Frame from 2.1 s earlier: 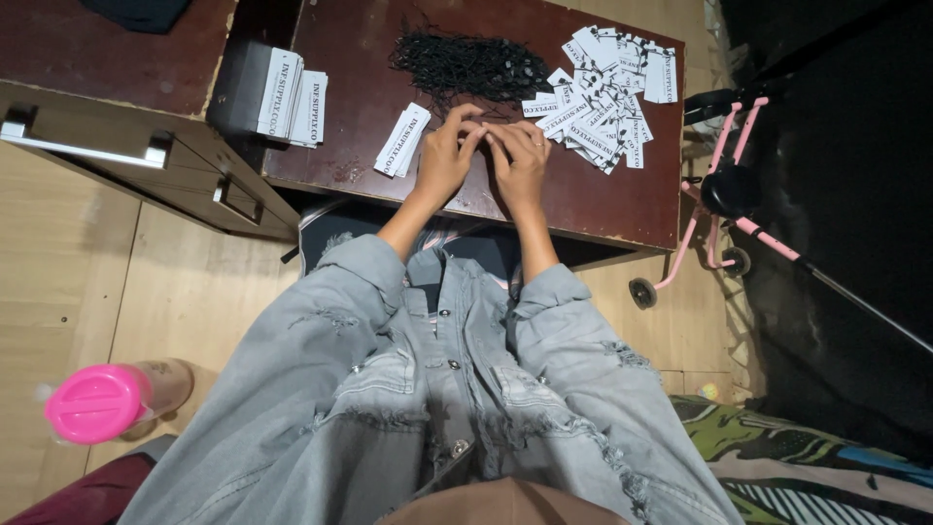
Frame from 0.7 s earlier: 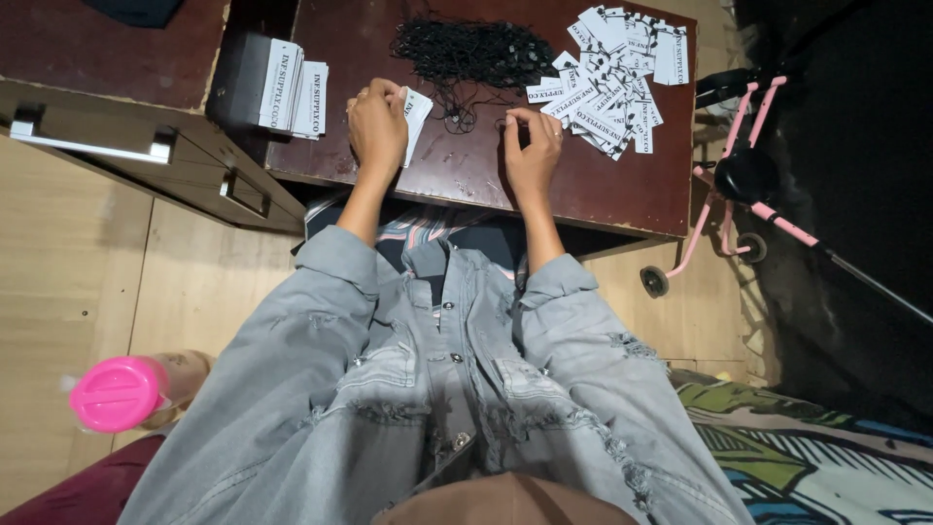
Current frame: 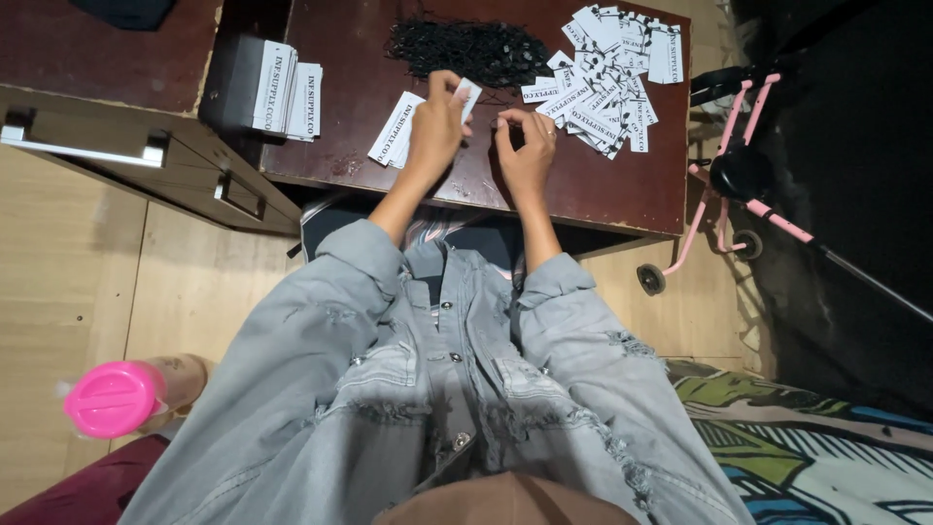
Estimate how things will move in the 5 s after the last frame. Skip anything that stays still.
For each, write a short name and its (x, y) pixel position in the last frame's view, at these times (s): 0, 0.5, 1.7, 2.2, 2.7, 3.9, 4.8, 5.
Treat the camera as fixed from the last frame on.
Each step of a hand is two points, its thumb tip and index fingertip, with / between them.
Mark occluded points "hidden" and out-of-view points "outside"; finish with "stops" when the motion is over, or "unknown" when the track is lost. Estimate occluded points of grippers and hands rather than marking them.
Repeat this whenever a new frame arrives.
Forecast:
white printed hang tag: (456, 108) (485, 119) (485, 117) (487, 121) (466, 111) (460, 112) (489, 127) (489, 127)
thin black tag string: (497, 122) (503, 119) (504, 119) (508, 121) (512, 107) (486, 118) (501, 124) (503, 123)
left hand: (463, 89)/(461, 90) (490, 121)/(496, 103) (489, 124)/(505, 98) (487, 125)/(501, 110) (470, 109)/(478, 90) (472, 106)/(470, 97) (489, 127)/(497, 121) (489, 125)/(495, 118)
right hand: (504, 121)/(501, 120) (510, 118)/(510, 118) (501, 119)/(504, 114) (512, 111)/(516, 108) (571, 114)/(569, 113) (484, 125)/(483, 124) (515, 115)/(509, 113) (516, 113)/(508, 112)

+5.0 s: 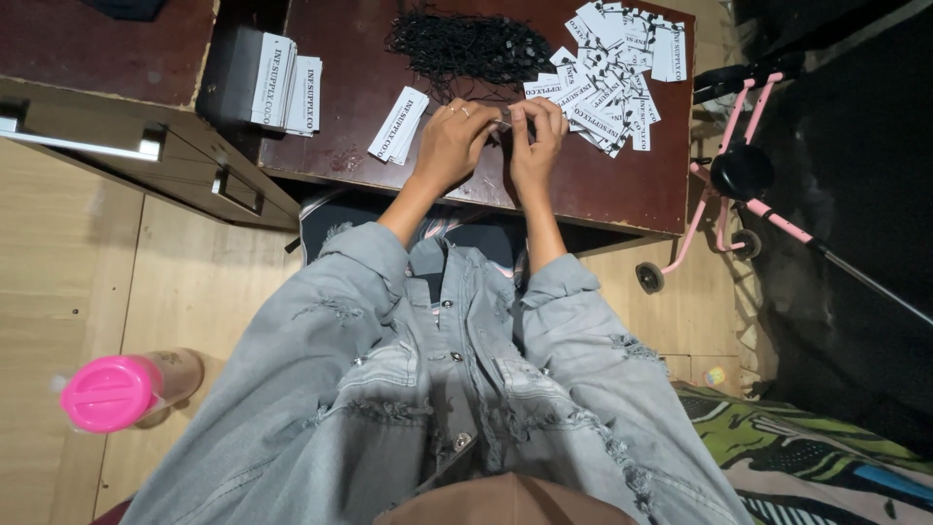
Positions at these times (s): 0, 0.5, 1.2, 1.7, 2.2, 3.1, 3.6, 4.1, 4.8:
white printed hang tag: (493, 125) (491, 114) hidden hidden (492, 134) (463, 113) (461, 113) (471, 126) (470, 131)
thin black tag string: (506, 121) hidden hidden hidden (507, 137) (481, 112) (477, 118) hidden hidden
left hand: (492, 122)/(498, 116) (486, 116)/(496, 97) (479, 124)/(492, 114) (493, 130)/(499, 124) (500, 134)/(508, 127) (476, 108)/(475, 88) (472, 107)/(470, 101) (483, 125)/(491, 110) (486, 134)/(495, 114)
right hand: (519, 111)/(511, 109) (507, 116)/(501, 111) (497, 121)/(499, 122) (511, 114)/(509, 120) (518, 109)/(511, 111) (480, 127)/(475, 128) (486, 127)/(482, 130) (489, 122)/(488, 117) (494, 122)/(494, 117)

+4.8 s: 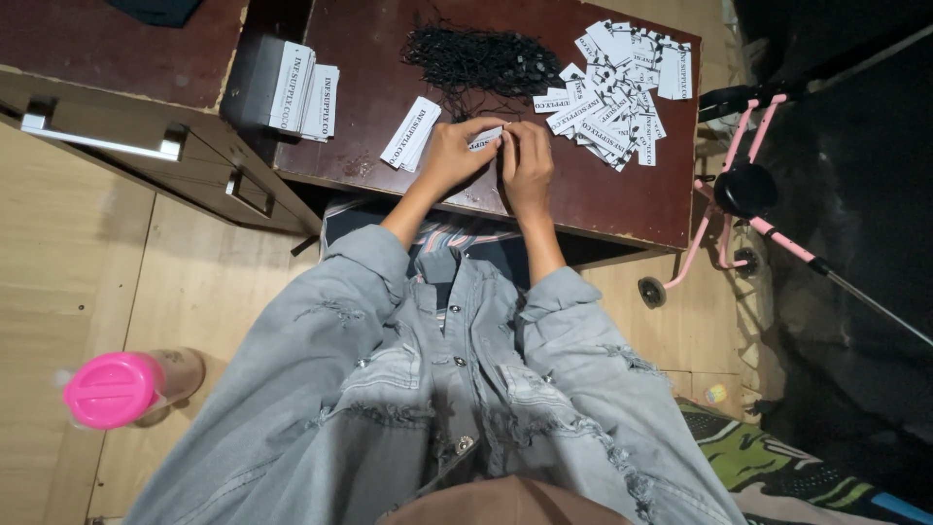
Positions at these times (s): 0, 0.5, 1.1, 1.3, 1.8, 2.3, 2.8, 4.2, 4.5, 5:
white printed hang tag: (483, 140) (483, 141) (481, 137) (478, 134) (477, 128) (485, 127) (487, 154) (503, 125) (529, 110) (571, 105)
thin black tag string: hidden hidden (504, 140) (503, 140) (502, 127) (500, 123) (493, 125) (504, 94) (545, 85) (594, 92)
left hand: (499, 144)/(507, 124) (500, 147)/(505, 131) (500, 143)/(502, 129) (498, 139)/(499, 124) (495, 129)/(498, 113) (496, 124)/(502, 102) (499, 129)/(495, 116) (488, 114)/(481, 87) (483, 112)/(486, 103) (485, 115)/(490, 111)
right hand: (507, 132)/(507, 127) (509, 134)/(513, 135) (512, 131)/(513, 130) (514, 128)/(513, 131) (497, 137)/(496, 141) (501, 135)/(497, 138) (502, 135)/(499, 142) (510, 131)/(505, 135) (528, 126)/(528, 128) (560, 127)/(569, 116)

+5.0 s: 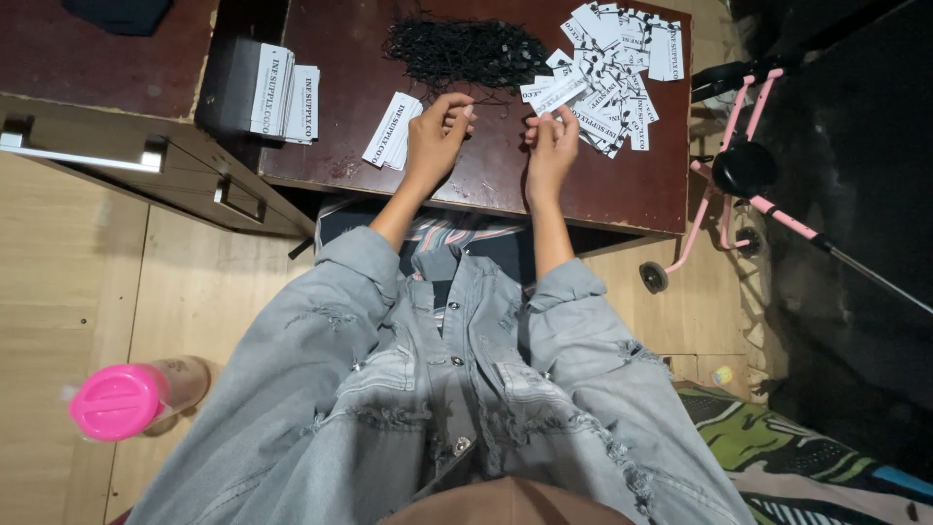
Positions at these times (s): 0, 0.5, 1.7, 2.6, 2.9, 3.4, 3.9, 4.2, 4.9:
white printed hang tag: (557, 93) (571, 100) stops
thin black tag string: hidden hidden (484, 121) (494, 126) (498, 130) (487, 125) (488, 125) (493, 127) (510, 109)
left hand: (468, 109)/(473, 105) (468, 109)/(474, 105) (487, 138)/(493, 105) (491, 134)/(490, 138) (479, 121)/(483, 124) (484, 127)/(487, 127) (485, 124)/(485, 124) (491, 128)/(482, 129) (460, 103)/(459, 110)
right hand: (547, 116)/(555, 105) (557, 119)/(561, 127) (495, 125)/(490, 115) (505, 122)/(506, 113) (524, 115)/(532, 112) (484, 130)/(487, 112) (488, 132)/(487, 113) (500, 124)/(502, 118) (565, 123)/(561, 112)

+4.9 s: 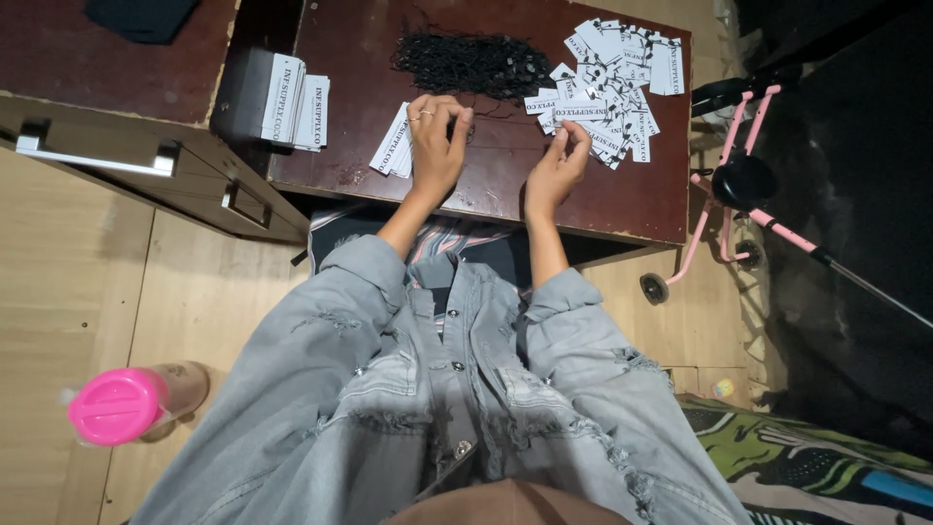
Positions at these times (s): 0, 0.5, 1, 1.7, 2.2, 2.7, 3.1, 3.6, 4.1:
white printed hang tag: (395, 139) (395, 139) (395, 139) (395, 139) (395, 139) (399, 114) (479, 127) (495, 138) (497, 137)
thin black tag string: (513, 120) (494, 133) (490, 138) (491, 140) (502, 140) stops
left hand: (465, 113)/(463, 120) (492, 130)/(476, 135) (489, 131)/(474, 144) (496, 135)/(478, 154) (431, 105)/(425, 89) (407, 103)/(394, 107) (487, 121)/(487, 120) (491, 142)/(497, 129) (488, 140)/(494, 128)
right hand: (567, 134)/(563, 124) (499, 135)/(502, 121) (485, 149)/(489, 139) (489, 147)/(490, 141) (511, 134)/(508, 134) (511, 135)/(506, 135) (513, 134)/(511, 133) (505, 139)/(508, 135) (504, 134)/(508, 141)

